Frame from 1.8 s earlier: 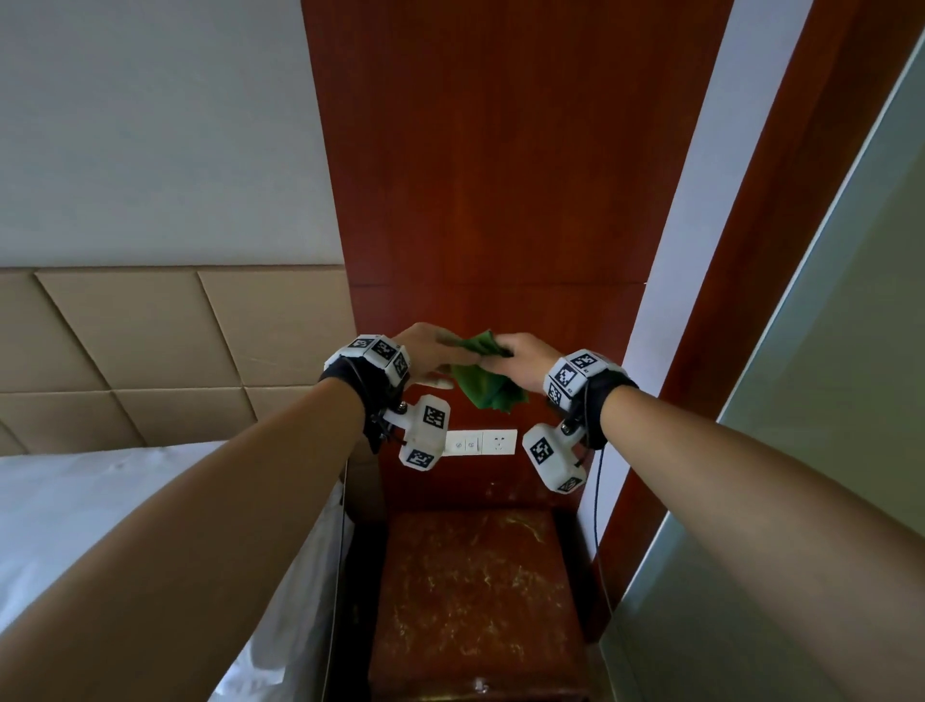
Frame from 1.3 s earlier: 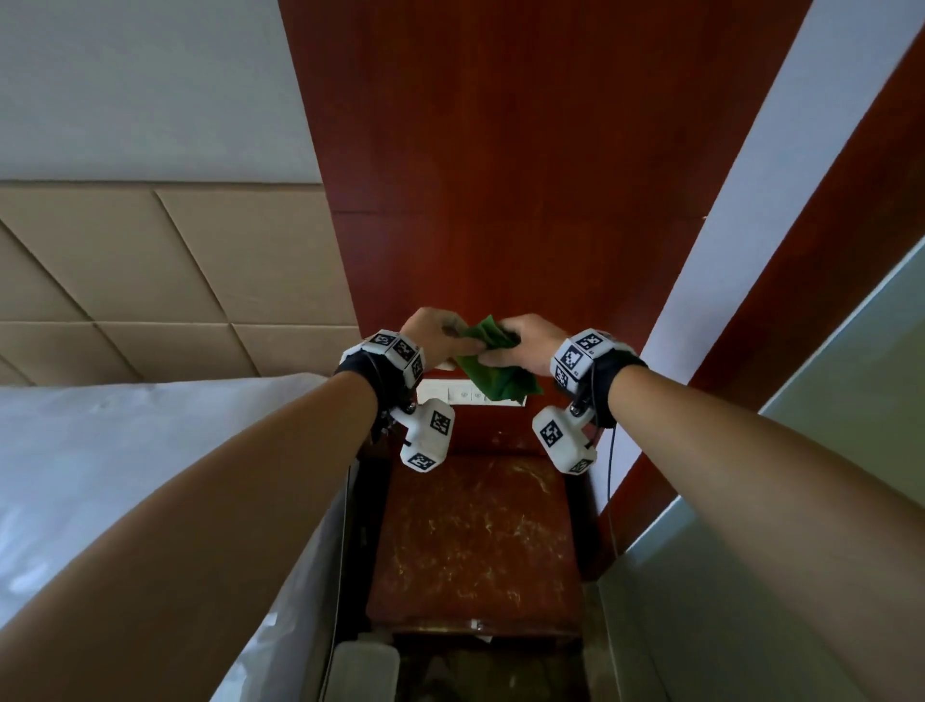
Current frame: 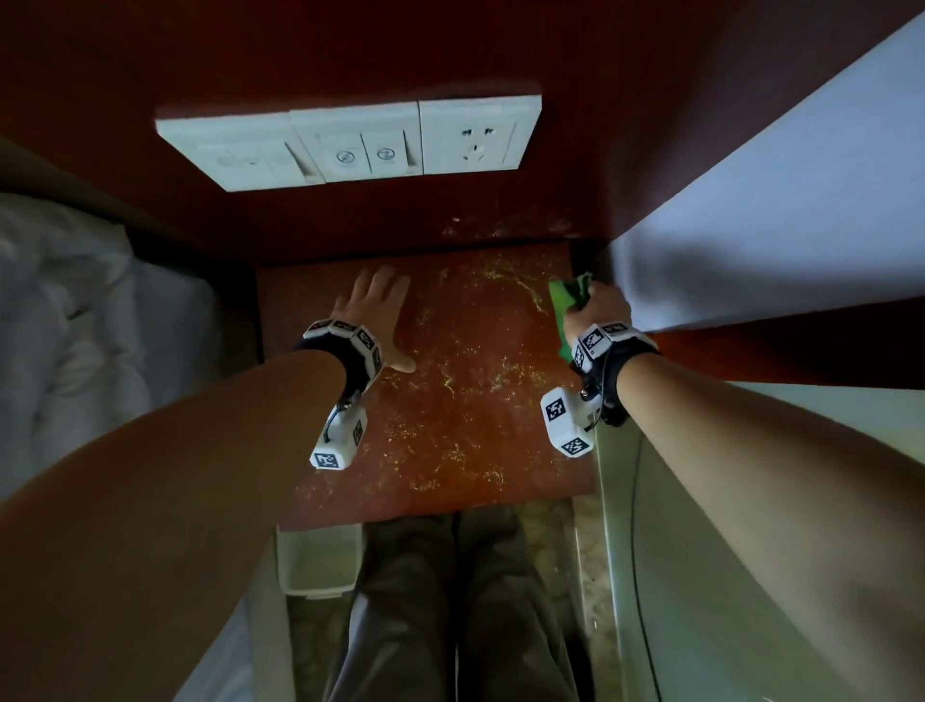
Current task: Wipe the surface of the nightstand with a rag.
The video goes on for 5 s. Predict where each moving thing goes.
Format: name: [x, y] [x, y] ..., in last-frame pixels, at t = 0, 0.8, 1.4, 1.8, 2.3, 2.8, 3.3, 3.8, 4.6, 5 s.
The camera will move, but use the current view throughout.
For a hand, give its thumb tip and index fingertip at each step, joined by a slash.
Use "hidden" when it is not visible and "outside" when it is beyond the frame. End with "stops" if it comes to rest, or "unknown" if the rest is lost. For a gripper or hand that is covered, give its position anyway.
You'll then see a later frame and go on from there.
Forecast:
green rag: [567, 304] [557, 261] [529, 304] [561, 259] [482, 288] [556, 257] [466, 279] [487, 284] [420, 297] [468, 280]
left hand: [411, 370]/[402, 275] [424, 389]/[411, 284] [422, 390]/[411, 283] [422, 390]/[411, 284] [422, 390]/[411, 283] [423, 389]/[412, 284] [422, 389]/[412, 285] [418, 391]/[403, 289] [382, 398]/[348, 301] [383, 398]/[349, 301]
right hand: [569, 293]/[584, 291] [568, 281]/[570, 257] [535, 309]/[535, 296] [566, 277]/[565, 259] [501, 304]/[481, 277] [565, 272]/[569, 253] [493, 295]/[468, 265] [504, 297]/[495, 276] [446, 304]/[420, 284] [486, 296]/[471, 268]

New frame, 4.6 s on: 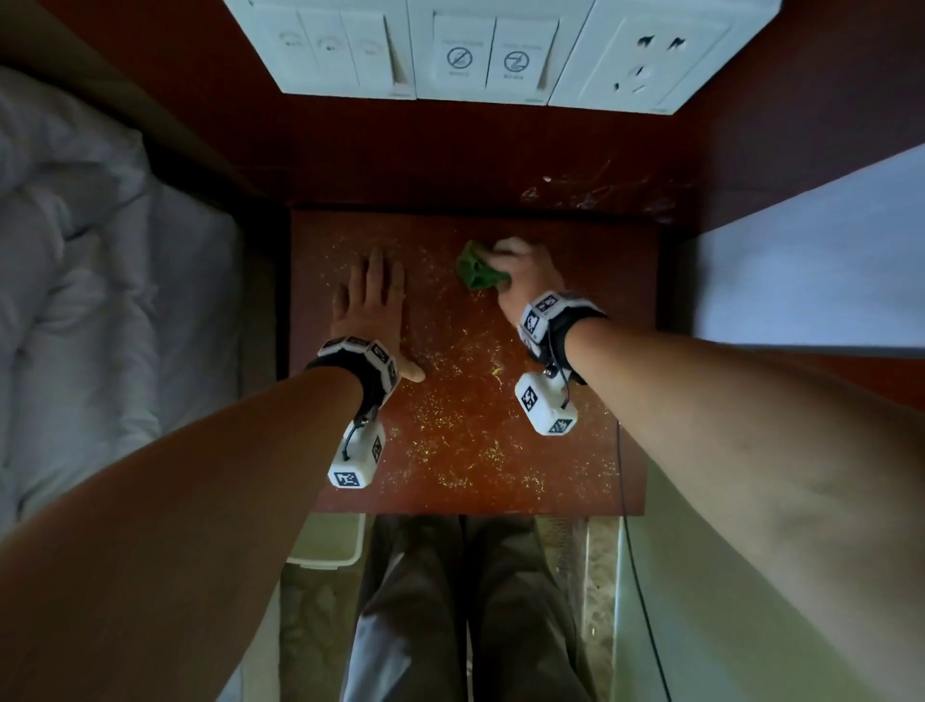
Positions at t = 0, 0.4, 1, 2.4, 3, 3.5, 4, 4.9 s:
green rag: [477, 268] [538, 256] [443, 259] [405, 251] [464, 246] [389, 256] [417, 286] [395, 227]
left hand: [419, 380]/[394, 262] [420, 379]/[395, 262] [421, 379]/[396, 262] [369, 397]/[339, 277] [371, 395]/[340, 277] [368, 396]/[338, 279] [369, 396]/[337, 280] [345, 415]/[304, 304]
right hand: [506, 281]/[479, 253] [557, 278]/[543, 242] [475, 271]/[439, 245] [432, 264]/[398, 234] [488, 272]/[471, 237] [419, 256]/[382, 238] [432, 294]/[415, 272] [419, 249]/[407, 215]

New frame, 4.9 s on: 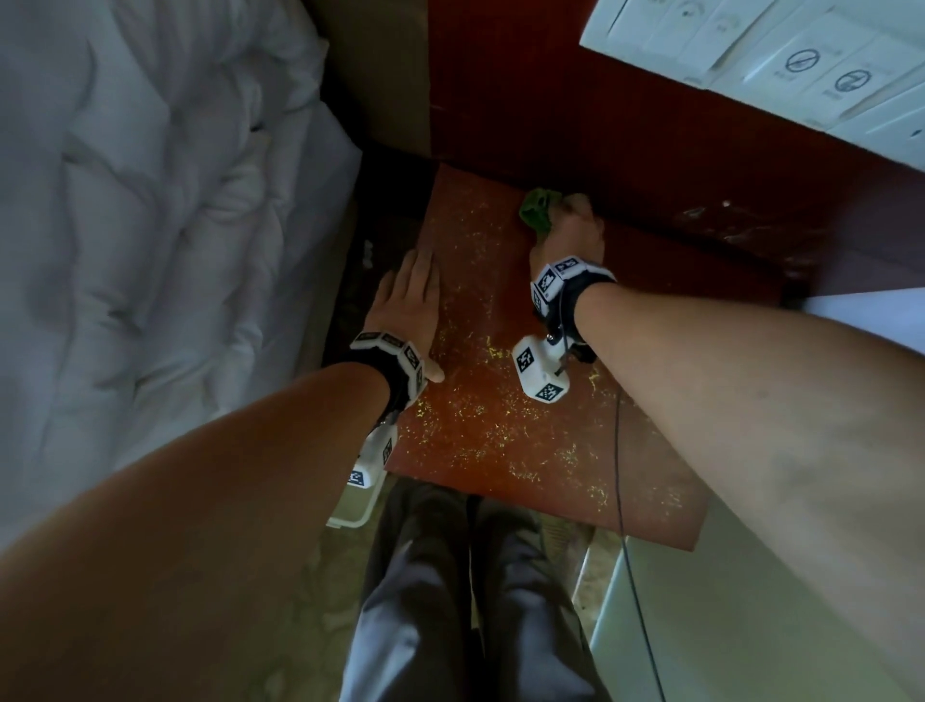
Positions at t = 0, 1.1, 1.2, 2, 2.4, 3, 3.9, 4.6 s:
green rag: [539, 210] [513, 204] [496, 207] [490, 232] [480, 191] [435, 262] [414, 300] [502, 256]
left hand: [438, 382]/[429, 262] [439, 381]/[429, 262] [439, 381]/[431, 263] [449, 401]/[410, 290] [441, 415]/[412, 304] [440, 415]/[411, 306] [430, 449]/[397, 341] [442, 447]/[417, 327]
right hand: [558, 238]/[552, 201] [537, 230]/[528, 190] [525, 235]/[507, 189] [515, 245]/[498, 214] [502, 207]/[500, 186] [464, 256]/[428, 245] [445, 298]/[408, 286] [528, 263]/[503, 240]

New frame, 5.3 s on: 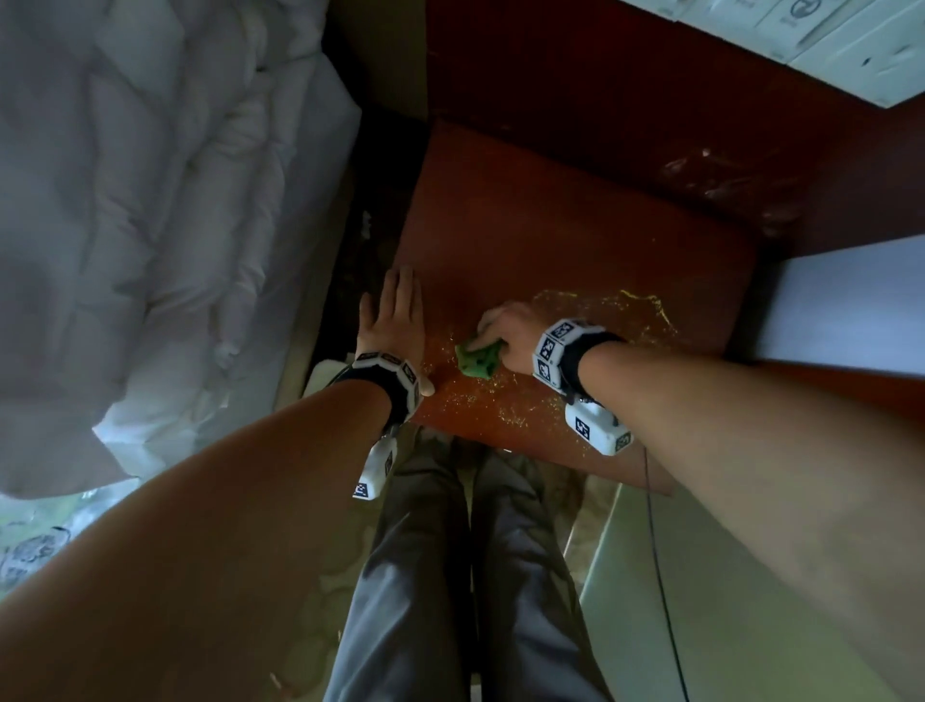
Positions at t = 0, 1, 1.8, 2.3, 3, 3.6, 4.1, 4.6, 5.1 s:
green rag: [478, 358] [524, 344] [611, 300] [653, 232] [616, 333] [669, 245] [643, 371] [681, 235] [683, 301]
left hand: [429, 398]/[410, 279] [440, 386]/[419, 276] [581, 290]/[587, 282] [614, 234]/[640, 208] [597, 324]/[613, 320] [635, 238]/[655, 228] [632, 360]/[652, 347] [655, 237]/[665, 218] [662, 290]/[684, 281]
right hand: [498, 347]/[468, 342] [547, 349]/[525, 323] [641, 315]/[657, 272] [696, 301]/[712, 250] [695, 305]/[711, 253] [693, 304]/[709, 252] [708, 302]/[711, 252] [713, 313]/[719, 256] [703, 326]/[721, 256]

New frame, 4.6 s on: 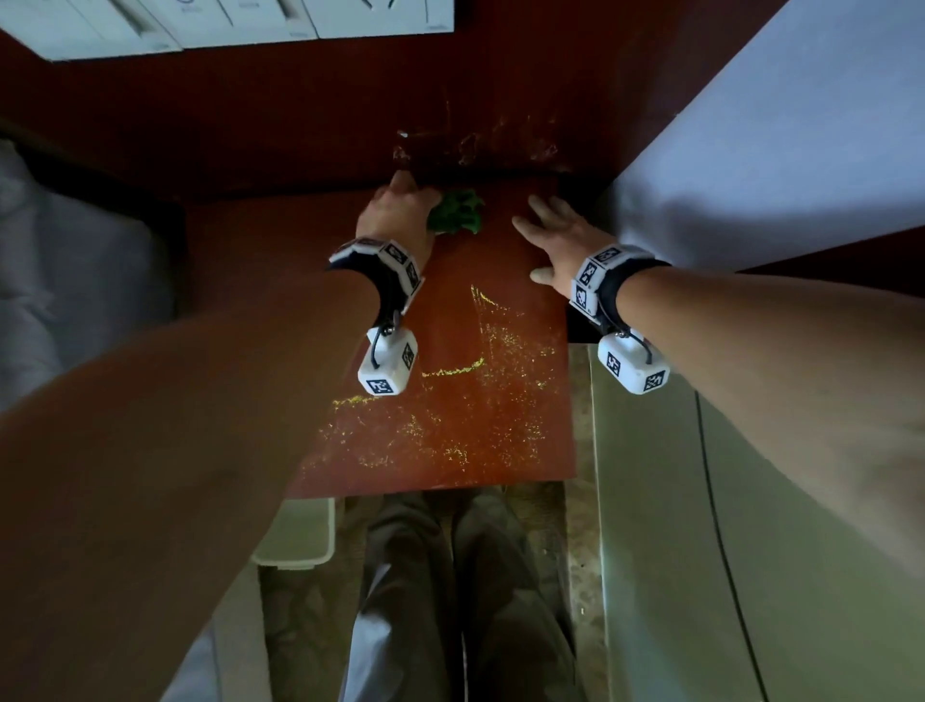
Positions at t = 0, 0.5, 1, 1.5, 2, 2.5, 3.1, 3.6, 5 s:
green rag: [457, 213] [493, 275] [504, 300] [530, 318] [543, 368] [474, 340] [493, 330] [523, 228] [460, 375]
left hand: [429, 227]/[435, 203] [465, 274]/[487, 255] [480, 296]/[488, 292] [504, 317]/[521, 303] [517, 368]/[533, 358] [468, 332]/[457, 307] [475, 321]/[460, 305] [419, 416]/[398, 290] [417, 428]/[400, 302]
right hand: [538, 273]/[518, 213] [534, 289]/[522, 213] [540, 283]/[521, 213] [541, 279]/[519, 213] [542, 282]/[523, 215] [486, 329]/[486, 319] [505, 326]/[492, 320] [547, 237]/[529, 216] [478, 375]/[449, 360]

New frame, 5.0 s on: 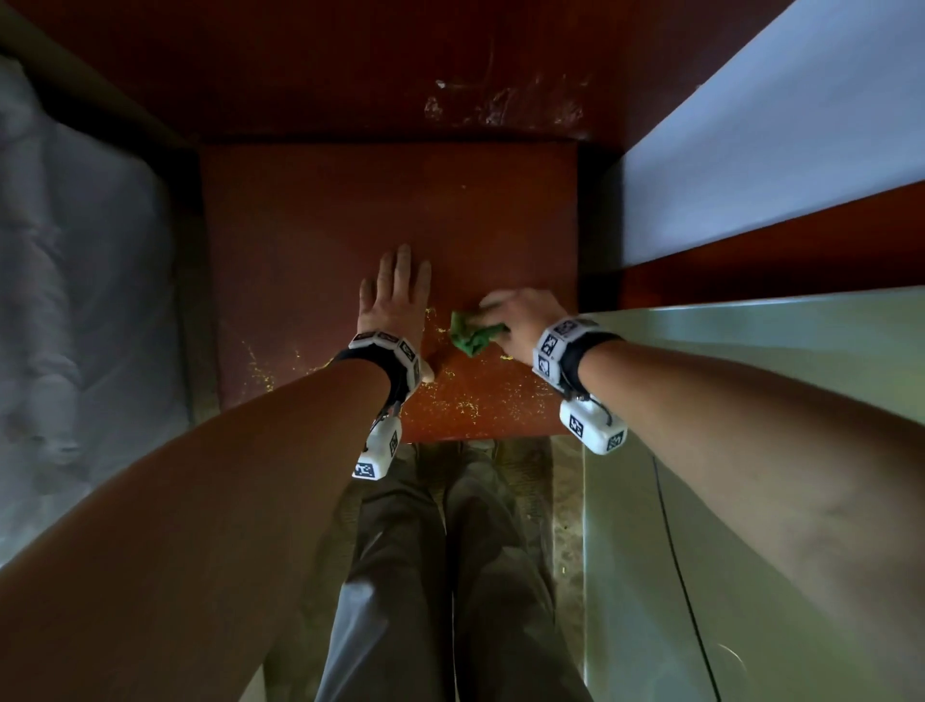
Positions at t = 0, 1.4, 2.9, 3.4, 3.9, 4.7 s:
green rag: [474, 333] [570, 307] [428, 260] [418, 330] [469, 307] [545, 298]
left hand: [430, 382]/[418, 259] [433, 381]/[425, 258] [365, 398]/[342, 276] stops
right hand: [492, 333]/[464, 318] [573, 314]/[580, 289] [450, 275]/[436, 265] [427, 332]/[407, 318] [491, 317]/[476, 303] [556, 315]/[552, 278]

